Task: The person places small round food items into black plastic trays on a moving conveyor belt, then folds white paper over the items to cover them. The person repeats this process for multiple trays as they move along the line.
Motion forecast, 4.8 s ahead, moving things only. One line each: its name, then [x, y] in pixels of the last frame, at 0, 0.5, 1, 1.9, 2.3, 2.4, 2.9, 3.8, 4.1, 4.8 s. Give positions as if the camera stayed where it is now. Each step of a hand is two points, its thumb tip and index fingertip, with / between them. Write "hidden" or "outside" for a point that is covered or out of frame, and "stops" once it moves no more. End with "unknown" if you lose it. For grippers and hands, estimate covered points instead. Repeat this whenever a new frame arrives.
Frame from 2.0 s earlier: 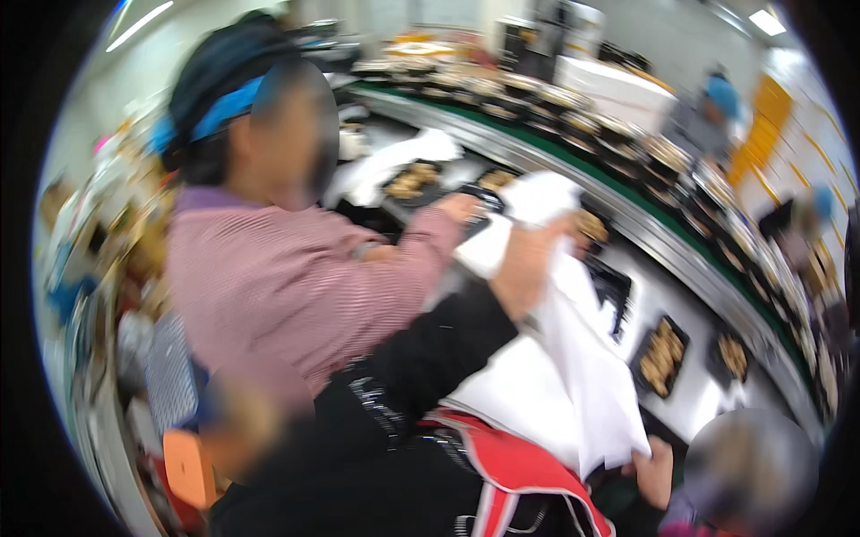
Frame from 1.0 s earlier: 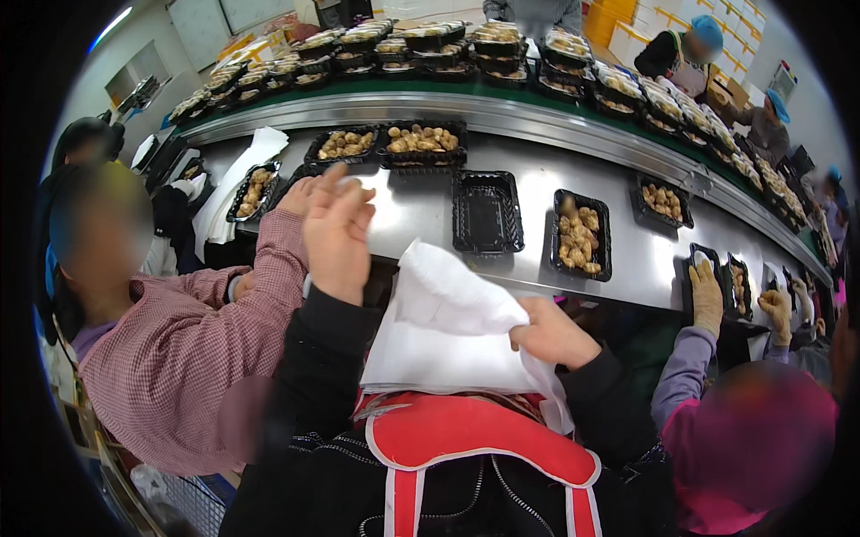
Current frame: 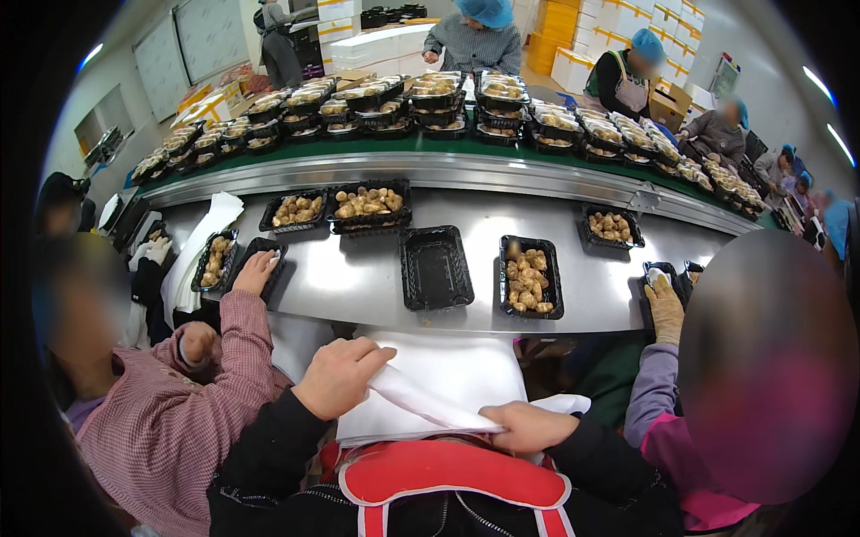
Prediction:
crumpled white paper sheet: [437, 407] [450, 324] [457, 308] [452, 304] [440, 302] [452, 312] [423, 296] [416, 329] [420, 323] [410, 294]
left hand: [365, 373]/[388, 355] [426, 362]/[425, 331] [478, 349]/[464, 293] [463, 335]/[465, 312] [465, 327]/[460, 296] [472, 341]/[470, 304] [435, 303]/[438, 287] [419, 279]/[425, 276] [424, 289]/[424, 281] [409, 292]/[421, 280]
right hand: [495, 438]/[487, 428] [474, 352]/[467, 357] [466, 312]/[446, 298] [444, 369]/[423, 337] [433, 367]/[427, 341] [434, 364]/[431, 335] [437, 383]/[419, 356] [437, 353]/[428, 325] [417, 375]/[413, 353] [443, 329]/[448, 304]

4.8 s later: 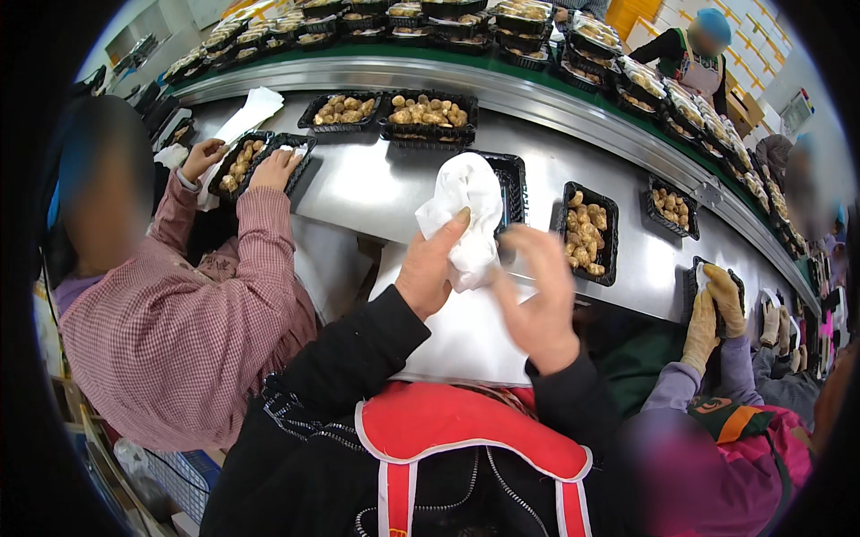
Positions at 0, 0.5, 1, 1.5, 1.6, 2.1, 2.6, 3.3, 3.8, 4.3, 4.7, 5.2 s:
crumpled white paper sheet: [465, 219] [478, 228] [482, 236] [487, 242] [482, 241] [493, 252] [479, 239] [489, 244] [491, 240] [468, 238] [464, 234] [469, 226]
left hand: [465, 216]/[480, 206] [480, 231]/[481, 213] [473, 225]/[479, 215] [485, 233]/[478, 200] [500, 242]/[476, 191] [493, 240]/[486, 196] [482, 228]/[468, 187] [489, 255]/[477, 192] [487, 243]/[478, 195] [469, 230]/[457, 192] [466, 229]/[450, 187] [466, 230]/[444, 179]
right hand: [497, 267]/[509, 240] [499, 250]/[503, 247] [523, 246]/[512, 248] [513, 234]/[513, 232] [506, 242]/[508, 248] [527, 233]/[516, 249] [499, 245]/[495, 249] [510, 250]/[512, 246] [488, 257]/[496, 230] [504, 245]/[495, 262] [480, 264]/[474, 249] [497, 259]/[497, 274]

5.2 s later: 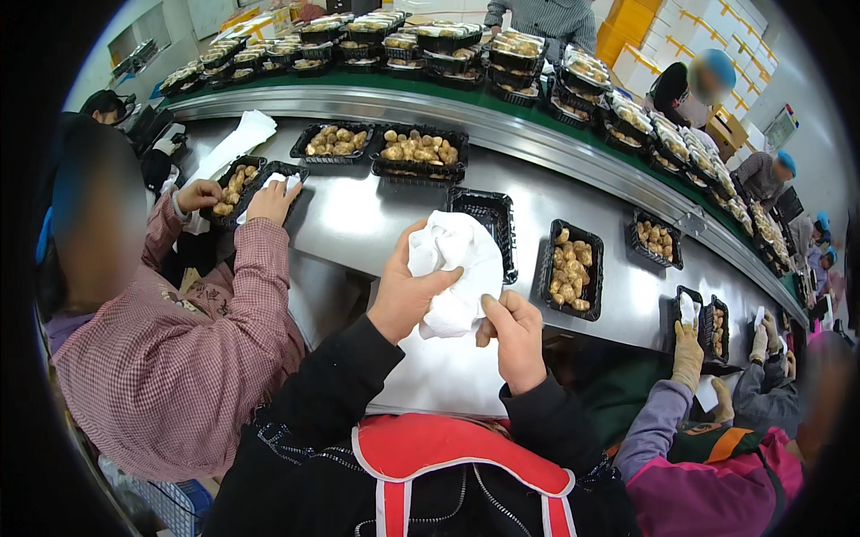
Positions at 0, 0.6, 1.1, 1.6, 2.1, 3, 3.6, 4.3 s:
crumpled white paper sheet: [460, 268] [463, 291] [454, 267] [480, 242] [481, 226] [478, 238] [476, 237] [471, 233]
empty black plastic tray: [489, 223] [489, 223] [489, 223] [489, 223] [469, 239] [472, 239] [471, 244] [466, 246]
left hand: [456, 273]/[436, 222] [476, 280]/[458, 238] [445, 249]/[440, 222] [466, 226]/[467, 203] [483, 231]/[463, 191] [478, 256]/[476, 222] [467, 248]/[462, 223] [465, 266]/[460, 230]
right hand: [486, 301]/[486, 315] [494, 270]/[487, 270] [458, 292]/[451, 280] [501, 283]/[506, 273] [470, 281]/[479, 248] [482, 279]/[480, 265] [482, 256]/[478, 231] [481, 266]/[475, 253]

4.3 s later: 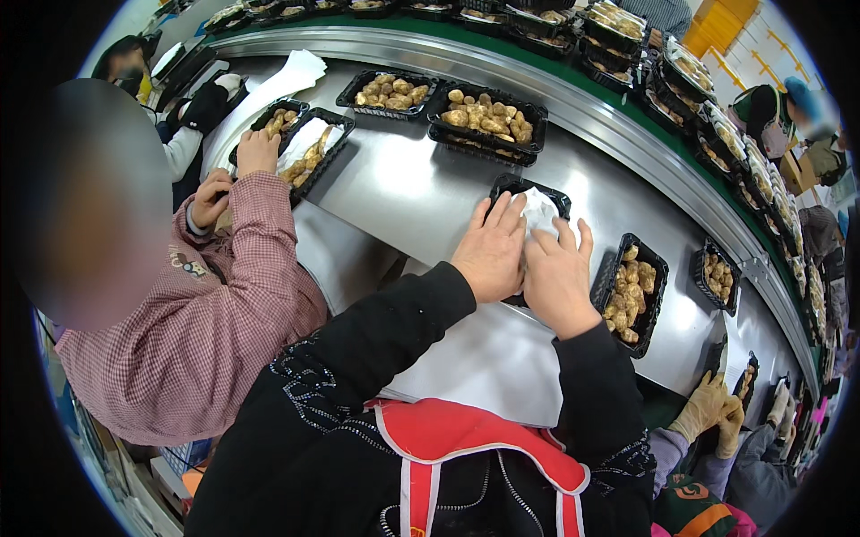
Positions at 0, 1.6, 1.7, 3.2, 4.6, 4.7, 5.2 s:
crumpled white paper sheet: [532, 226] [518, 229] [518, 227] [517, 227] [509, 231] [511, 223] [541, 300]
empty black plastic tray: [525, 244] [513, 240] [512, 239] [509, 242] [503, 246] stops
left hand: [518, 260]/[521, 218] [503, 235]/[509, 217] [503, 235]/[508, 215] [502, 241]/[513, 214] [499, 251]/[502, 212] [502, 245]/[509, 205] [503, 258]/[526, 228]
right hand: [536, 266]/[533, 250] [519, 283]/[514, 273] [519, 280]/[514, 270] [521, 248]/[527, 218] [514, 257]/[518, 229] [515, 249]/[522, 217] [586, 282]/[574, 235]

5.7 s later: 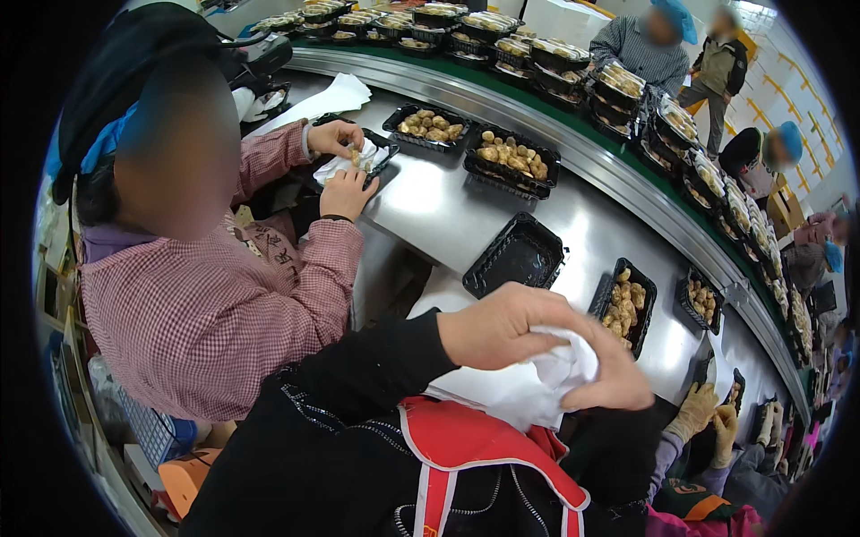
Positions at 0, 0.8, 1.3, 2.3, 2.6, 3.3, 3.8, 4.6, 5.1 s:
crumpled white paper sheet: [564, 365] [551, 363] [560, 364] [516, 340] [514, 341] [510, 342] [506, 341] [547, 328] [509, 374]
left hand: [557, 351]/[585, 345] [523, 358]/[544, 335] [514, 326]/[520, 315] [341, 176]/[364, 164] [337, 180]/[354, 160] [356, 174]/[356, 157] [359, 174]/[373, 162] [503, 338]/[570, 212] [482, 315]/[512, 306]
right hand: [553, 414]/[536, 340] [552, 380]/[556, 361] [617, 417]/[638, 364] [506, 404]/[499, 404] [500, 408]/[492, 404] [498, 403]/[488, 397] [493, 402]/[485, 397] [538, 397]/[529, 385] [520, 458]/[509, 427]

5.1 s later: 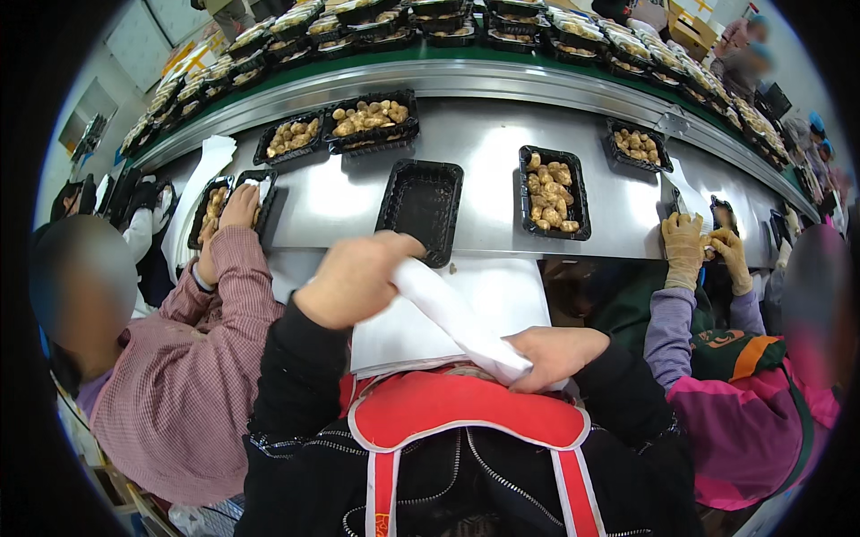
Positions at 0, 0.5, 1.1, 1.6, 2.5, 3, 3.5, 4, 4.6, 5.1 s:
crumpled white paper sheet: [454, 317] [480, 286] [465, 318] [452, 274] [415, 220] [416, 224] [392, 236] [396, 241] [401, 197] [398, 203]
left hand: [395, 277]/[418, 253] [381, 282]/[383, 271] [411, 321]/[414, 313] [427, 306]/[435, 289] [430, 218]/[431, 196] [431, 224]/[432, 196] [378, 192]/[397, 189] [402, 204]/[414, 191] [396, 204]/[414, 191] [376, 198]/[408, 184]
right hand: [515, 390]/[492, 365] [645, 285]/[643, 270] [501, 336]/[488, 320] [495, 284]/[481, 289] [431, 235]/[426, 210] [420, 280]/[412, 262] [480, 290]/[473, 282] [408, 297]/[396, 260] [409, 253]/[404, 220] [415, 270]/[400, 238]

